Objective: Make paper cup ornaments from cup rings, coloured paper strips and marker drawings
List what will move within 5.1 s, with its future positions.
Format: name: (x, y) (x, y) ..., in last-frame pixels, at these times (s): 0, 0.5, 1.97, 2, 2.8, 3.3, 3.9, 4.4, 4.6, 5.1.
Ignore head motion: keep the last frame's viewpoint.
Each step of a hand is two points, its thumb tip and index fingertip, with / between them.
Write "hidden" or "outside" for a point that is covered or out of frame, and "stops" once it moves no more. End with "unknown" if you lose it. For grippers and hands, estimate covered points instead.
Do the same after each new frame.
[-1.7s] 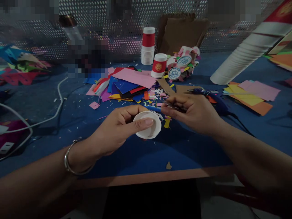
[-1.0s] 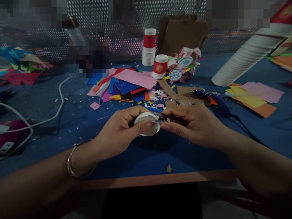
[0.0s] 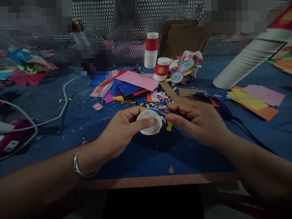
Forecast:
white paper cup base: (149, 122) (152, 128) (156, 133) (157, 134) (158, 132) (150, 113) (149, 110) (149, 112) stops
small metal scissors: (168, 113) (167, 119) (167, 119) (168, 121) (172, 122) (171, 109) (166, 120) (165, 121) (164, 123) (168, 114)
left hand: (162, 122)/(156, 119) (166, 130)/(158, 126) (162, 140)/(157, 121) (162, 142)/(158, 123) (165, 123)/(157, 130) (155, 126)/(152, 102) (153, 126)/(155, 101) (153, 126)/(156, 103) (151, 126)/(161, 108) (151, 125)/(156, 104)
right hand: (162, 116)/(166, 121) (160, 125)/(164, 128) (154, 130)/(167, 129) (154, 130)/(166, 130) (157, 136)/(165, 132) (168, 113)/(164, 116) (157, 126)/(170, 133) (156, 126)/(173, 134) (156, 128)/(174, 135) (161, 120)/(174, 129)

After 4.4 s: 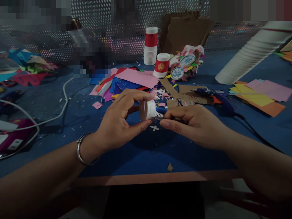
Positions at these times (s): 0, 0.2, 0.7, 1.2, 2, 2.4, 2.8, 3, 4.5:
white paper cup base: (147, 109) (147, 111) (146, 110) (148, 114) (149, 111) (143, 120) (152, 131) (152, 133) (146, 132)
small metal scissors: (163, 119) (163, 120) (166, 111) (164, 115) (164, 119) (171, 113) (167, 120) (166, 122) (163, 118)
left hand: (152, 124)/(154, 100) (149, 124)/(158, 105) (149, 123)/(154, 102) (151, 124)/(159, 108) (143, 121)/(159, 113) (150, 116)/(152, 125) (170, 135)/(161, 138) (168, 138)/(160, 137) (167, 139)/(154, 134)
right hand: (154, 124)/(171, 131) (154, 126)/(173, 133) (158, 117)/(173, 126) (158, 120)/(174, 129) (156, 124)/(174, 131) (155, 122)/(170, 122) (156, 124)/(166, 127) (152, 130)/(166, 132) (152, 128)/(166, 128)

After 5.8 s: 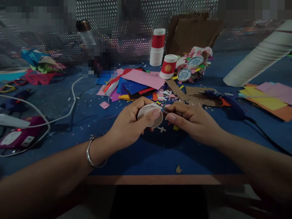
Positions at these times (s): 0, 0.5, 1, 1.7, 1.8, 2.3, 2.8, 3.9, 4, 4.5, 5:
white paper cup base: (151, 116) (150, 113) (156, 119) (158, 122) (157, 122) (156, 121) (157, 123) (160, 124) (160, 125) (160, 126) (157, 125)
small metal scissors: (167, 113) (169, 109) (170, 114) (170, 114) (170, 115) (169, 114) (170, 117) stops
left hand: (165, 109)/(156, 113) (162, 109)/(155, 112) (171, 119)/(160, 120) (177, 123)/(162, 125) (177, 124)/(164, 124) (177, 123)/(161, 122) (173, 126)/(161, 124) (174, 125)/(163, 126) (174, 125)/(163, 126) (172, 127)/(163, 127) (172, 125)/(162, 124)
right hand: (164, 115)/(171, 125) (169, 111)/(174, 123) (165, 118)/(168, 125) (166, 120)/(173, 127) (166, 121)/(173, 127) (165, 119)/(172, 125) (164, 122)/(169, 125) (165, 123)/(171, 125) (165, 123)/(171, 126) (165, 126)/(170, 126) (166, 124)/(171, 124)

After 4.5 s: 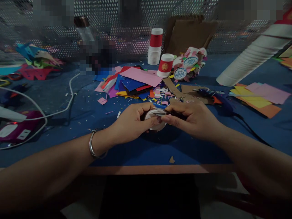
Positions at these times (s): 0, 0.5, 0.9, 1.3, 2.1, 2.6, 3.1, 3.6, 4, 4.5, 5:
white paper cup base: (156, 119) (153, 118) (152, 116) (152, 117) (153, 120) (152, 120) (152, 120) (152, 122) (150, 123) (153, 129) (155, 128)
left hand: (167, 119)/(158, 121) (167, 117)/(158, 118) (162, 114)/(156, 117) (160, 115)/(157, 117) (162, 118)/(155, 121) (161, 118)/(154, 121) (161, 118)/(154, 122) (161, 121)/(157, 122) (159, 123)/(154, 125) (164, 126)/(158, 131) (168, 123)/(160, 122)

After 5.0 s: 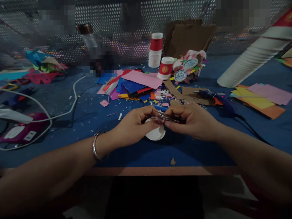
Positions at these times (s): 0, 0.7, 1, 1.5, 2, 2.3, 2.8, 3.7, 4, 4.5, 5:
white paper cup base: (155, 129) (152, 126) (138, 109) (141, 113) (147, 117) (148, 116) (161, 119) (159, 111) (160, 112) (161, 111) (162, 108)
small metal scissors: (169, 118) (167, 116) (177, 96) (187, 93) (189, 93) (183, 96) (178, 97) (175, 101) (176, 103) (181, 105) (183, 102)
left hand: (167, 125)/(160, 123) (166, 120)/(157, 120) (144, 98)/(142, 101) (150, 102)/(147, 106) (156, 109)/(152, 111) (156, 113)/(153, 108) (162, 121)/(159, 108) (160, 111)/(157, 103) (161, 112)/(157, 101) (161, 108)/(159, 99) (155, 104)/(158, 95)
right hand: (162, 125)/(165, 126) (162, 120)/(167, 123) (168, 103)/(172, 106) (173, 95)/(180, 99) (176, 93)/(180, 97) (172, 97)/(175, 100) (168, 100)/(171, 102) (161, 103)/(165, 108) (164, 104)/(169, 111) (164, 103)/(173, 112) (166, 100)/(172, 109)

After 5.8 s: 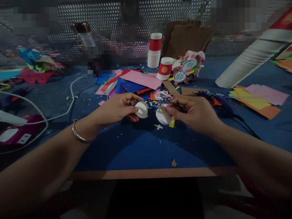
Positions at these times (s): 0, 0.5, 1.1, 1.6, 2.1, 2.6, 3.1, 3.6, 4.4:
white paper cup base: (164, 116) (161, 123) stops
left hand: (141, 110)/(144, 102) (135, 99)/(135, 103) (141, 99)/(142, 106) (137, 88)/(130, 112) (133, 81)/(132, 103) (134, 95)/(135, 91) (137, 101)/(136, 92) (148, 99)/(153, 96) (157, 89)/(160, 87)
right hand: (166, 109)/(171, 112) (169, 112)/(171, 114) (172, 110)/(172, 110) (172, 112)/(172, 107) stops

